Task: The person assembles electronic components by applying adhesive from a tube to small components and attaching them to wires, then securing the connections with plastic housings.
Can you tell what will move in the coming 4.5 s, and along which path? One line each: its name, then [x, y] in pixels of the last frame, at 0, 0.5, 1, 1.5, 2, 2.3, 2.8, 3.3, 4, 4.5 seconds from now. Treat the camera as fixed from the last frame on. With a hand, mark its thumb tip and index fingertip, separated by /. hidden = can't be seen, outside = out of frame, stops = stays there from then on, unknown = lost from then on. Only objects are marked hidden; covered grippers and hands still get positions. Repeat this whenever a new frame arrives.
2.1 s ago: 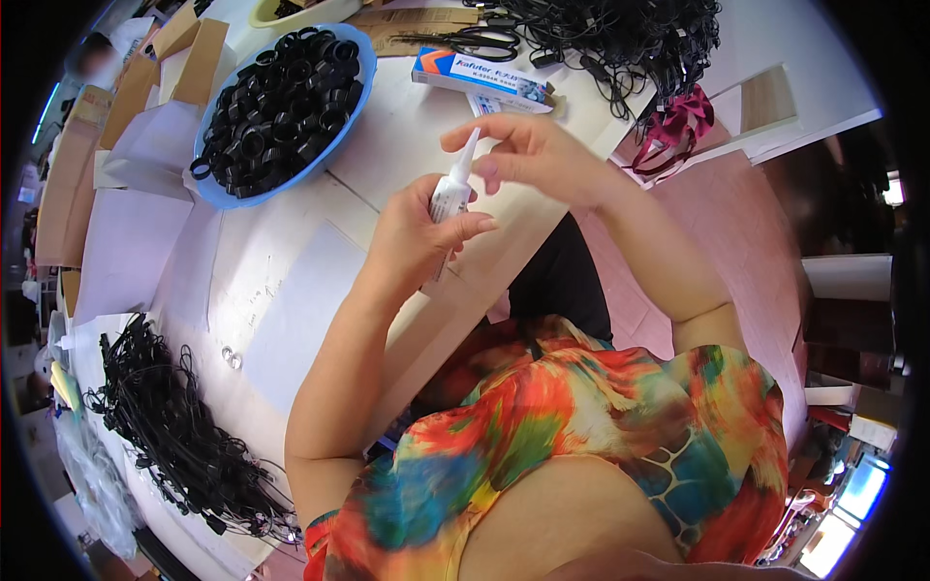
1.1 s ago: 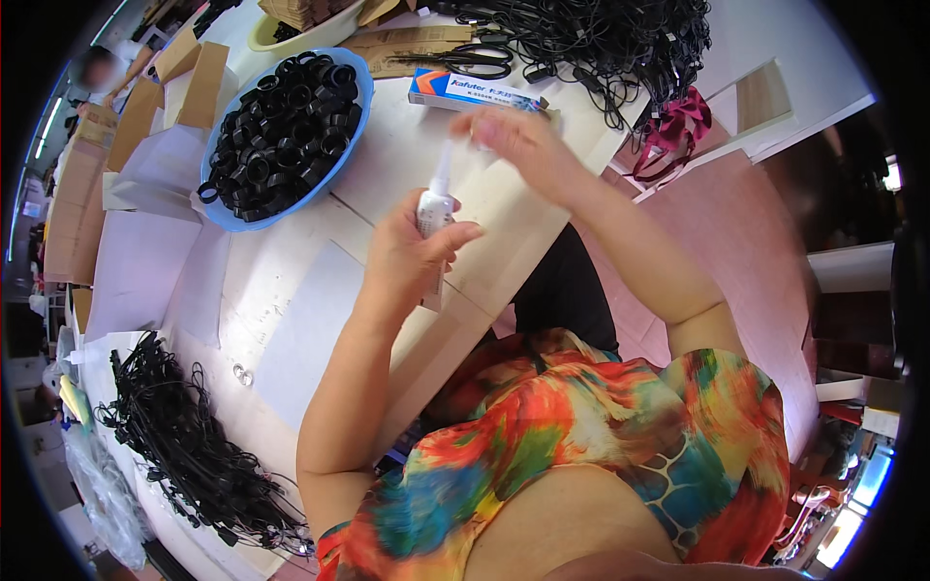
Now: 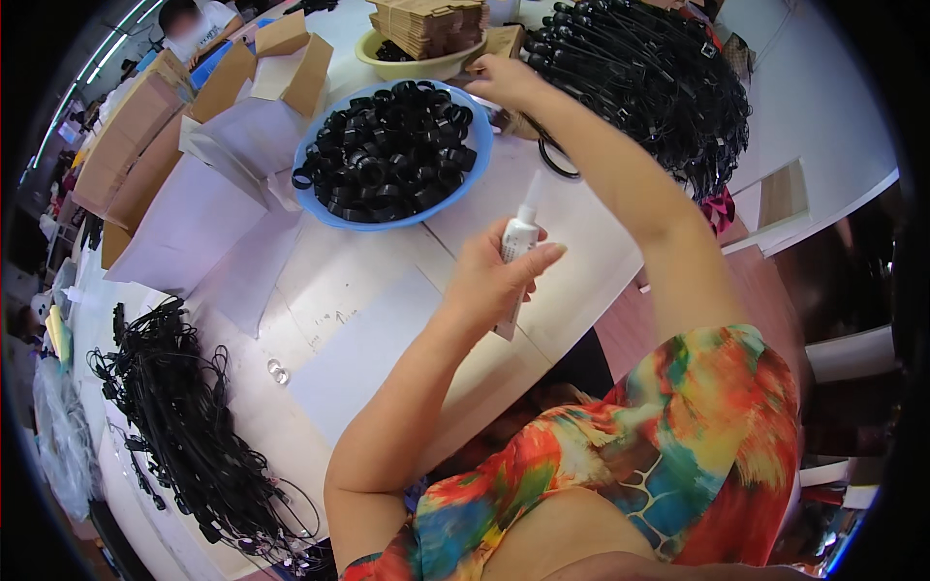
white glue tube with nozzle: [517, 250] [494, 265] [488, 248] [522, 278] [497, 298] [549, 167] [566, 178] [571, 207] stops
black scissors: [546, 141] [541, 129] [486, 84] [486, 84] hidden hidden hidden hidden hidden hidden
black gooseneck lamp cable with round socket: hidden hidden hidden hidden hidden hidden [162, 463] [124, 554] [404, 464] [423, 457]
left hand: [560, 247]/[543, 245] [516, 241]/[505, 227] [507, 228]/[494, 211] [558, 284]/[528, 246] [526, 289]/[497, 258] [226, 368]/[201, 353] [166, 471]/[167, 472] [137, 569]/[130, 555] [379, 491]/[371, 485] [345, 526]/[334, 449]
right hand: [470, 85]/[478, 68] [558, 146]/[553, 128] [507, 92]/[506, 88] [541, 217]/[530, 228] [508, 336]/[476, 316] [557, 189]/[552, 173] [570, 182]/[576, 159] [586, 224]/[627, 73] [487, 458]/[486, 446] [499, 457]/[477, 427]

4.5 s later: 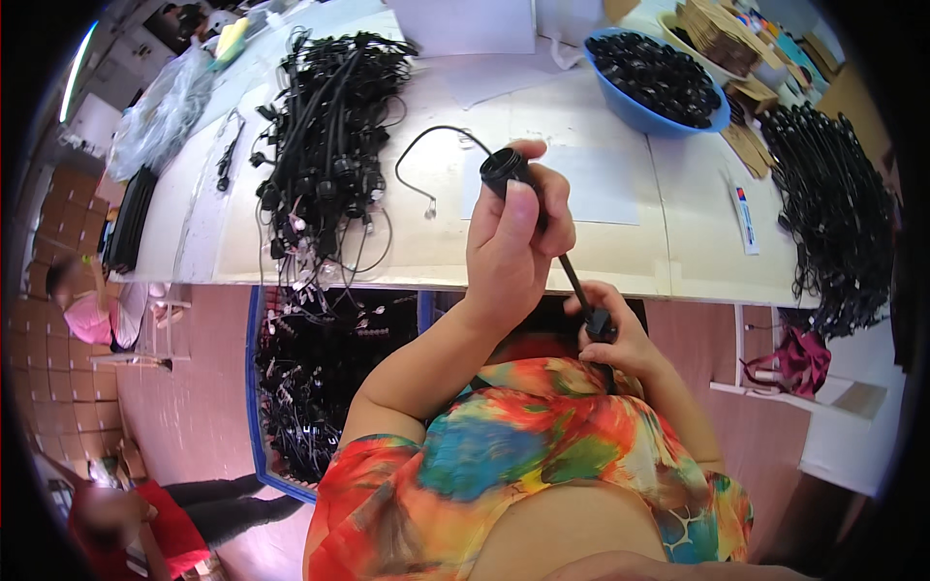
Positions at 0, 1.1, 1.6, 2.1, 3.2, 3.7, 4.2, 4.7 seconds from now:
black gooseneck lamp cable with round socket: [557, 247] [603, 348] [579, 322] [577, 321] [583, 330] [578, 320] [581, 317] [587, 316]
left hand: [506, 181]/[542, 143] [623, 364]/[633, 326] [558, 350]/[555, 317] [557, 312]/[555, 311] [572, 323]/[568, 326] [567, 308]/[568, 312] stops
right hand: [576, 335]/[580, 297] [601, 322]/[601, 280] [588, 309]/[585, 310] [591, 319]/[589, 310] [591, 328]/[588, 320] [596, 325]/[587, 313] [598, 326]/[590, 314] [601, 312]/[595, 296]

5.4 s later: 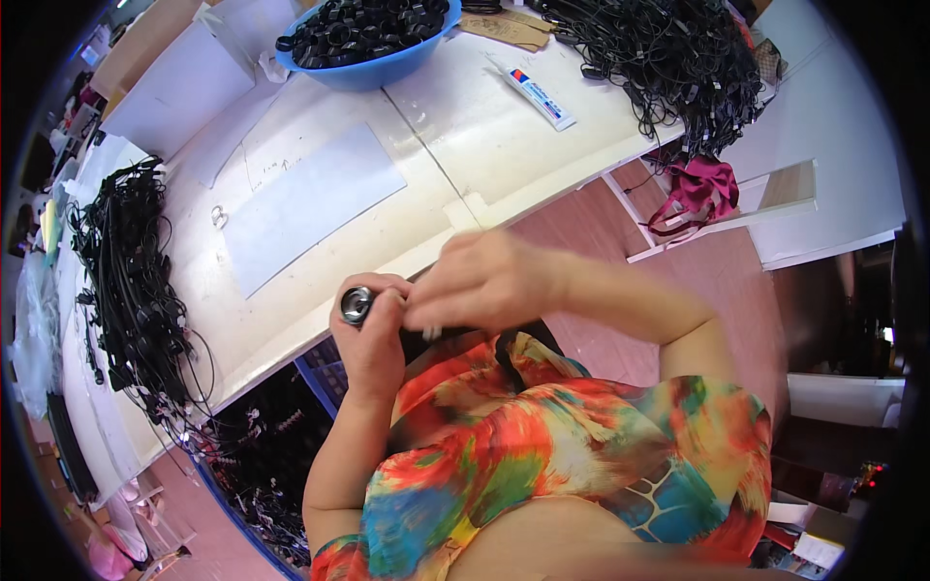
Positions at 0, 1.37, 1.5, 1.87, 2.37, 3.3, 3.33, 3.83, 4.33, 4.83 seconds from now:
white glue tube with nozzle: [536, 96] [427, 330] [426, 345] [431, 348] [418, 349] [390, 358] [390, 358] [379, 363] [365, 364] [352, 371]
black gooseneck lamp cable with round socket: [359, 305] [371, 334] [379, 339] [390, 341] stops
left hand: [387, 295]/[385, 288] [403, 332]/[388, 324] [406, 346]/[397, 332] [411, 348]/[403, 336] [414, 352]/[408, 337] [418, 352]/[404, 338] [417, 354]/[405, 338] [415, 357]/[405, 337] [414, 353]/[402, 333] [420, 354]/[409, 338]
right hand: [449, 313]/[429, 321] [442, 331]/[460, 327] [444, 352]/[468, 345] [446, 347]/[470, 344] [438, 348]/[469, 344] [419, 350]/[454, 339] [420, 350]/[455, 339] [425, 355]/[445, 335] [418, 349]/[435, 329] [420, 359]/[441, 345]

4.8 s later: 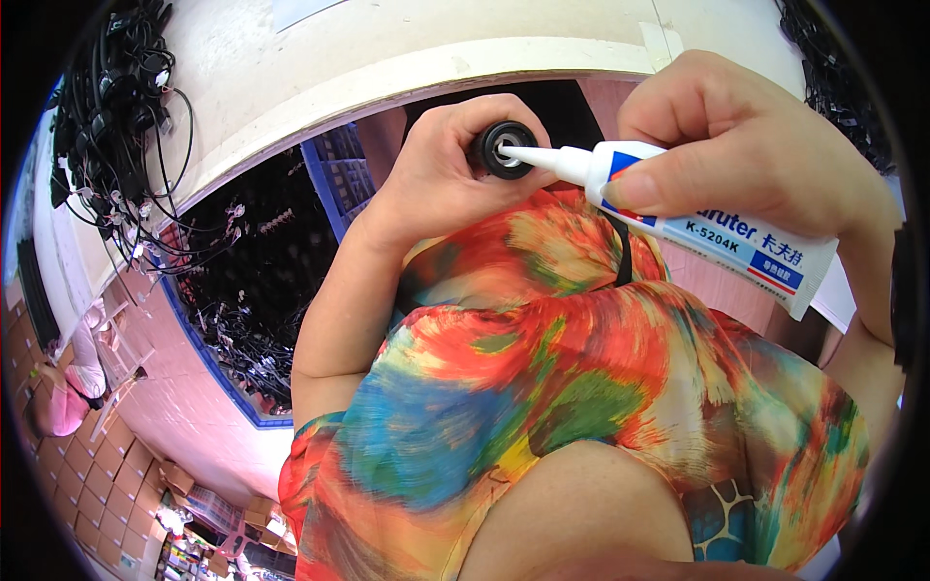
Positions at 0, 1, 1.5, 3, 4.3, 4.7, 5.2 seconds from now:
white glue tube with nozzle: [690, 206] [673, 158] [666, 56] outside stops
black gooseneck lamp cable with round socket: [506, 150] [505, 122] [512, 105] [445, 69] [433, 76] [204, 120] [253, 104]
left hand: [544, 183]/[540, 154] [557, 157]/[547, 122] [559, 150]/[548, 103] [527, 96]/outside [456, 85]/outside [242, 141]/[221, 62] [294, 129]/[248, 57]
right hand: [615, 202]/[642, 196] [648, 171]/[659, 177] [670, 86]/[657, 70] [462, 192]/[439, 170] [475, 149]/[480, 152] outside outside

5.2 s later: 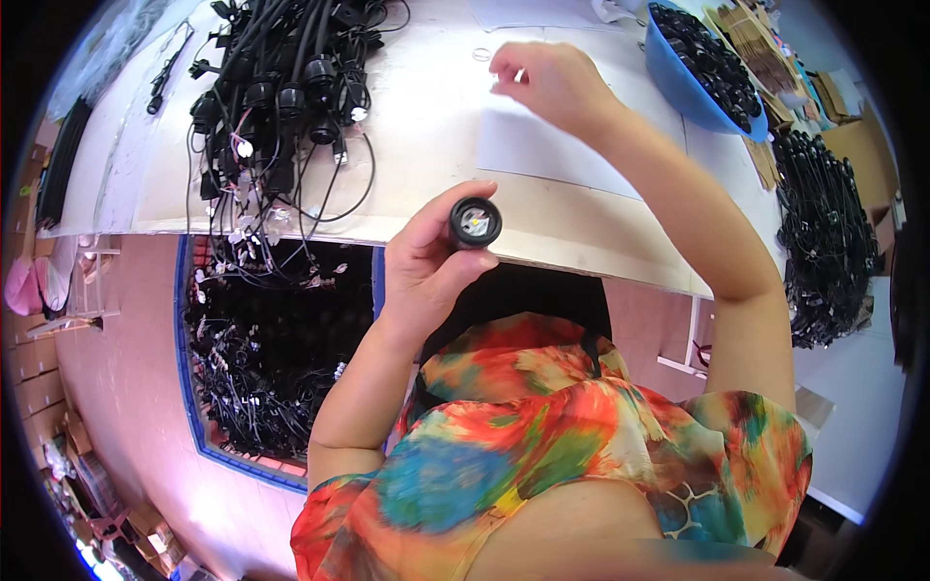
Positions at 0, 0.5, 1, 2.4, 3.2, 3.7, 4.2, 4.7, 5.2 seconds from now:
black gooseneck lamp cable with round socket: [475, 222] [505, 219] [561, 231] [496, 232] [584, 234] [595, 286] [590, 276] [608, 274] [582, 288]
small clear lens: [498, 81] [517, 134] [613, 232] [503, 227] hidden hidden hidden hidden hidden
black plastic ring cap: hidden hidden hidden [535, 152] [615, 230] [625, 287] [620, 265] [642, 264] [618, 275]
left hand: [495, 259]/[488, 186] [511, 251]/[522, 203] [570, 262]/[574, 215] [508, 258]/[515, 215] [579, 267]/[586, 235] [602, 305]/[612, 264] [605, 301]/[602, 259] [624, 304]/[614, 257] [599, 313]/[588, 268]
right hand: [506, 87]/[501, 73] [523, 143]/[525, 126] [615, 245]/[595, 209] [548, 159]/[541, 129] [624, 255]/[607, 210] [630, 322]/[616, 280] [626, 306]/[635, 249] [654, 301]/[656, 255] [617, 330]/[621, 305]

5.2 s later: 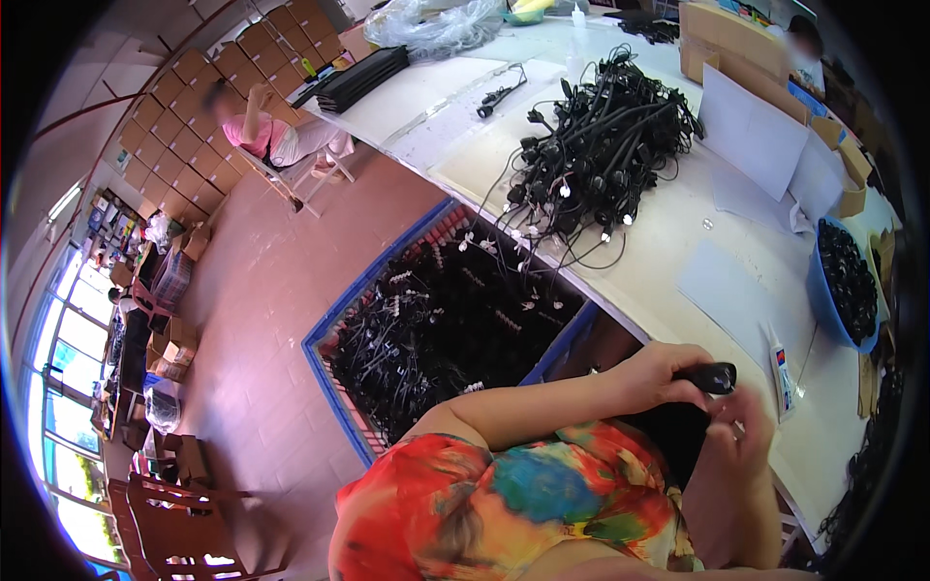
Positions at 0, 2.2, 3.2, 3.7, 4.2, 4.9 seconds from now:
left hand: [699, 400]/[706, 369] [725, 406]/[724, 408] [590, 145]/[571, 146] [578, 95]/[563, 99] [590, 102]/[597, 71] [520, 86]/[524, 74]

